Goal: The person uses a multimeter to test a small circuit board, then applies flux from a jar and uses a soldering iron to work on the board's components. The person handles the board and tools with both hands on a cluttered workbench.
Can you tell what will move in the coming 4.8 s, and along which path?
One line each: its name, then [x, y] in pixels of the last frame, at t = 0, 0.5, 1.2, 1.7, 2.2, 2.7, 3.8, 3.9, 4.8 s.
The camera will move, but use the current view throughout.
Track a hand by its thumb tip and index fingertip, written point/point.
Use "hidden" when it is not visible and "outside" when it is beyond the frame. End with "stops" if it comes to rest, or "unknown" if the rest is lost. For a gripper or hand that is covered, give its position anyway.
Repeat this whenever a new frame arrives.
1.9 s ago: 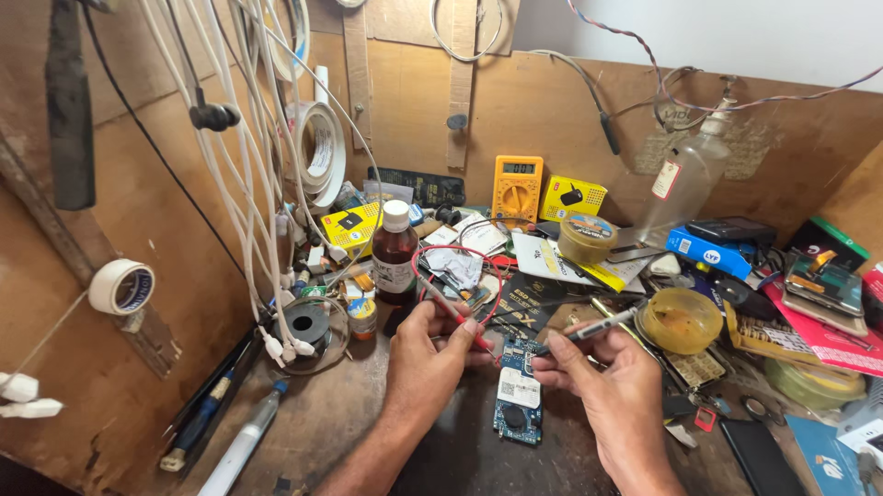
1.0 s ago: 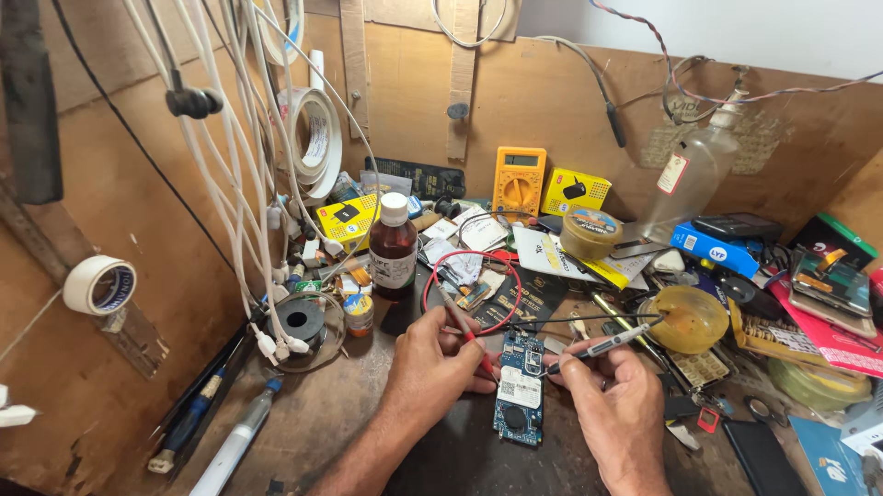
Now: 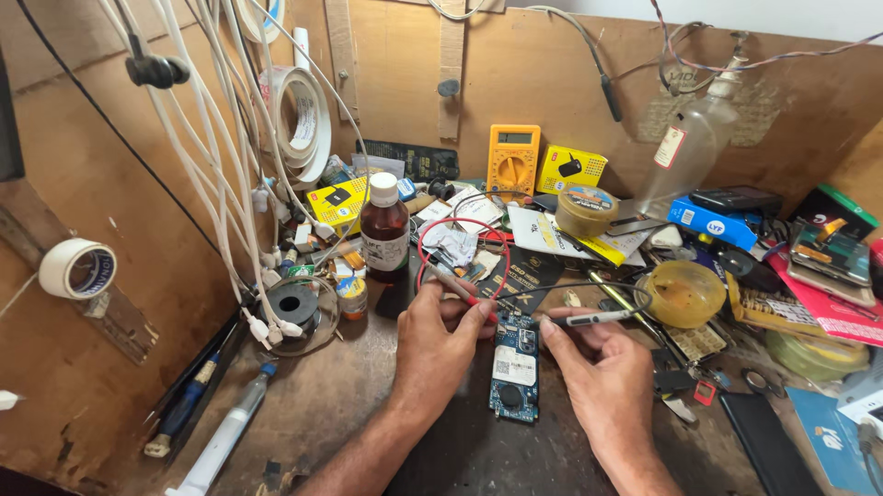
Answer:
right hand: [548, 329]/[547, 318] [545, 327]/[546, 321] [563, 327]/[568, 325] [563, 327]/[567, 322] [563, 327]/[567, 322] [563, 327]/[567, 322] [556, 326]/[563, 325] stops

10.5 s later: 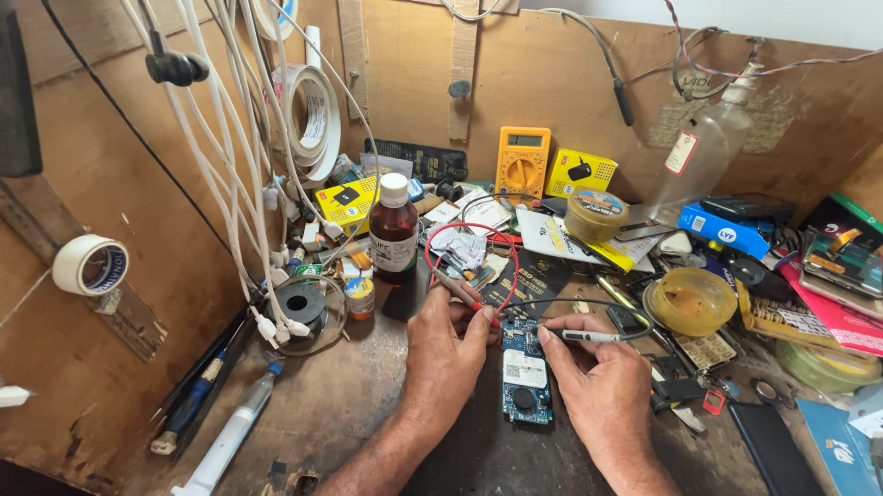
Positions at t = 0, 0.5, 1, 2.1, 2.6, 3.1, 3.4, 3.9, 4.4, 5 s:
red multimeter probe: [468, 298] [468, 297] [466, 297] [482, 273] [447, 251] [447, 279] stops
black and grey multimeter probe: [584, 336] [585, 334] [583, 333] [531, 310] [466, 283] [462, 275] stops
blue phone circuit board: [526, 369] [526, 369] [526, 369] [526, 369] [526, 369] [526, 369] [537, 368] [494, 353] [491, 328] [492, 327]
small cleaning brush: hidden hidden hidden [608, 339] [597, 318] [601, 324] [601, 329] stops
left hand: [489, 310]/[479, 304] [488, 309]/[478, 304] [489, 309]/[478, 304] [509, 304]/[501, 293] [473, 266]/[452, 282] [535, 340]/[499, 310] [545, 375]/[498, 331] [515, 340]/[496, 316] [489, 289]/[509, 307] [479, 299]/[509, 310]
right hand: [543, 336]/[550, 334] [549, 332]/[554, 332] [545, 334]/[550, 332] [551, 333]/[547, 313] [618, 314]/[604, 315] [633, 317]/[620, 312] [632, 321]/[628, 320] [629, 316]/[636, 317] [583, 334]/[594, 331] [583, 333]/[593, 332]

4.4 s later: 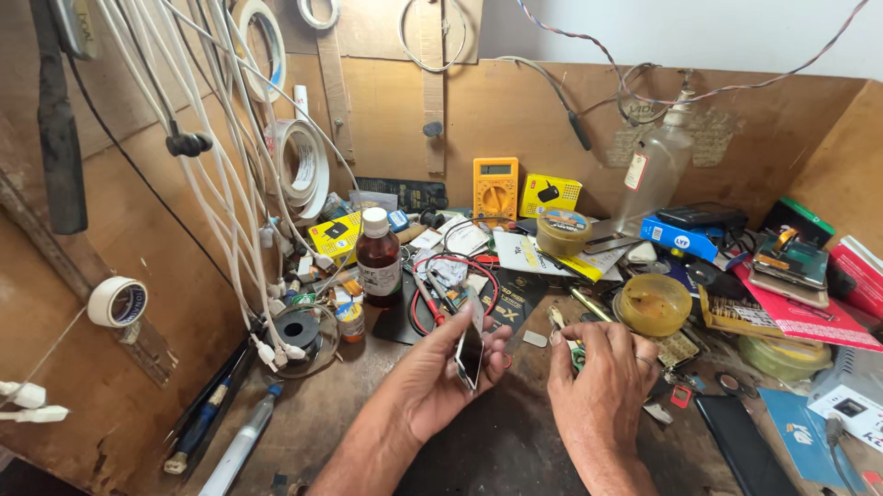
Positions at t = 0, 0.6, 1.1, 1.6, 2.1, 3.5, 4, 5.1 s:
blue phone circuit board: [470, 342] [472, 341] [469, 353] [453, 334] [482, 361] [479, 357] [479, 354] [478, 362]
small cleaning brush: [567, 340] [570, 338] [561, 334] [549, 331] [576, 338] [508, 371] [516, 356] [509, 375]
left hand: [466, 306]/[487, 322] [458, 316]/[488, 325] [484, 370]/[465, 319] [467, 351]/[438, 314] [492, 382]/[475, 336] [481, 375]/[443, 300] [486, 380]/[446, 300] [487, 380]/[446, 300]
right hand: [556, 342]/[566, 338] [556, 341]/[565, 339] [555, 345]/[574, 346] [548, 336]/[564, 333] [565, 352]/[580, 347] [519, 393]/[500, 353] [524, 384]/[507, 340] [519, 394]/[505, 359]

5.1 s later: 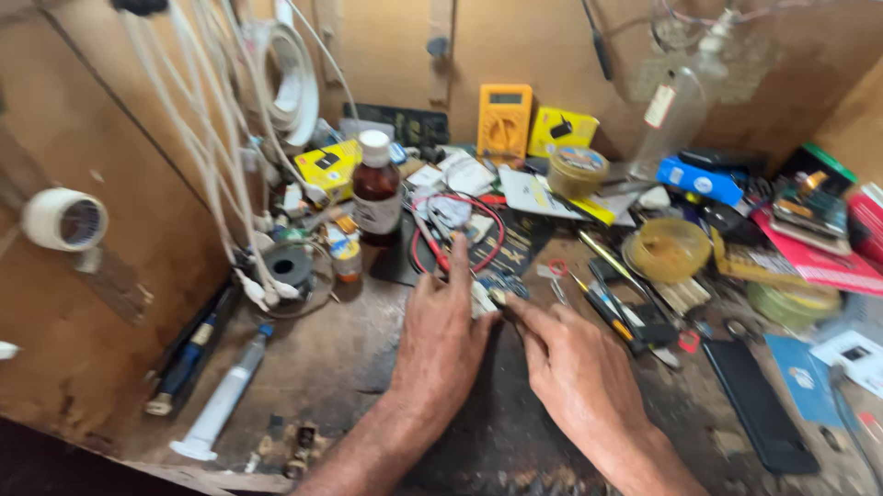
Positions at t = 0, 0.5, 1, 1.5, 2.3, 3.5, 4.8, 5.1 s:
small cleaning brush: [515, 311] [527, 309] [525, 312] [525, 304] [516, 300] [545, 291] [526, 301] [519, 307]
right hand: [525, 331]/[511, 296] [536, 327]/[522, 301] [536, 333]/[518, 299] [532, 322]/[516, 290] [529, 320]/[511, 290] [550, 302]/[539, 282] [532, 315]/[522, 288] [526, 321]/[515, 297]

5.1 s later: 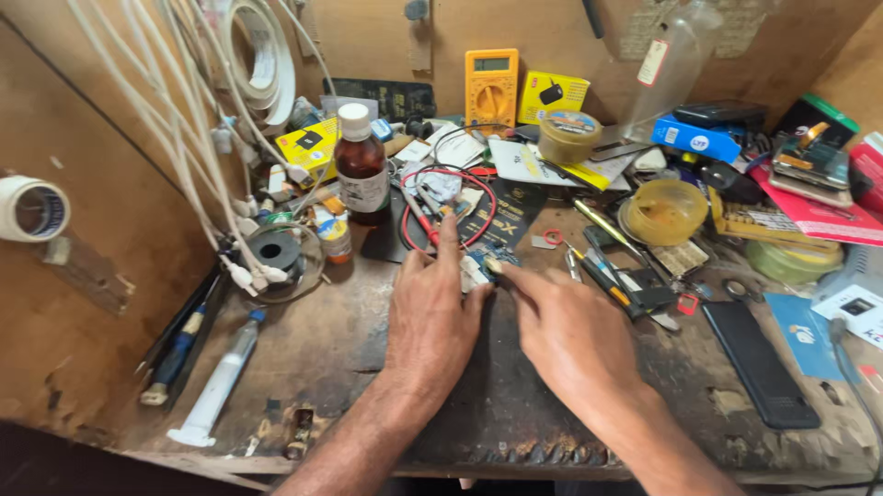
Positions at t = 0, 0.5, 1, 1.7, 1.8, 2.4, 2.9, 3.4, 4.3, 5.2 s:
blue phone circuit board: [477, 270] [475, 268] [474, 270] [473, 268] [474, 266] [471, 265] [469, 245] [492, 253] [538, 270] [519, 271]
small cleaning brush: [512, 282] [500, 287] [513, 277] [505, 279] [513, 274] [542, 301] [543, 289] [556, 276] hidden hidden
left hand: [485, 292]/[445, 215] [479, 291]/[443, 215] [480, 294]/[439, 216] [481, 289]/[439, 209] [478, 291]/[438, 213] [474, 288]/[434, 209] [476, 265]/[430, 208] [495, 280]/[472, 197] [511, 273]/[491, 227] [490, 262]/[478, 236]
right hand: [520, 296]/[508, 273] [511, 304]/[496, 278] [519, 292]/[503, 264] [514, 299]/[501, 269] [516, 287]/[505, 261] [540, 310]/[534, 288] [547, 308]/[551, 285] [558, 253]/[591, 213] [556, 263]/[550, 249] [507, 298]/[529, 243]

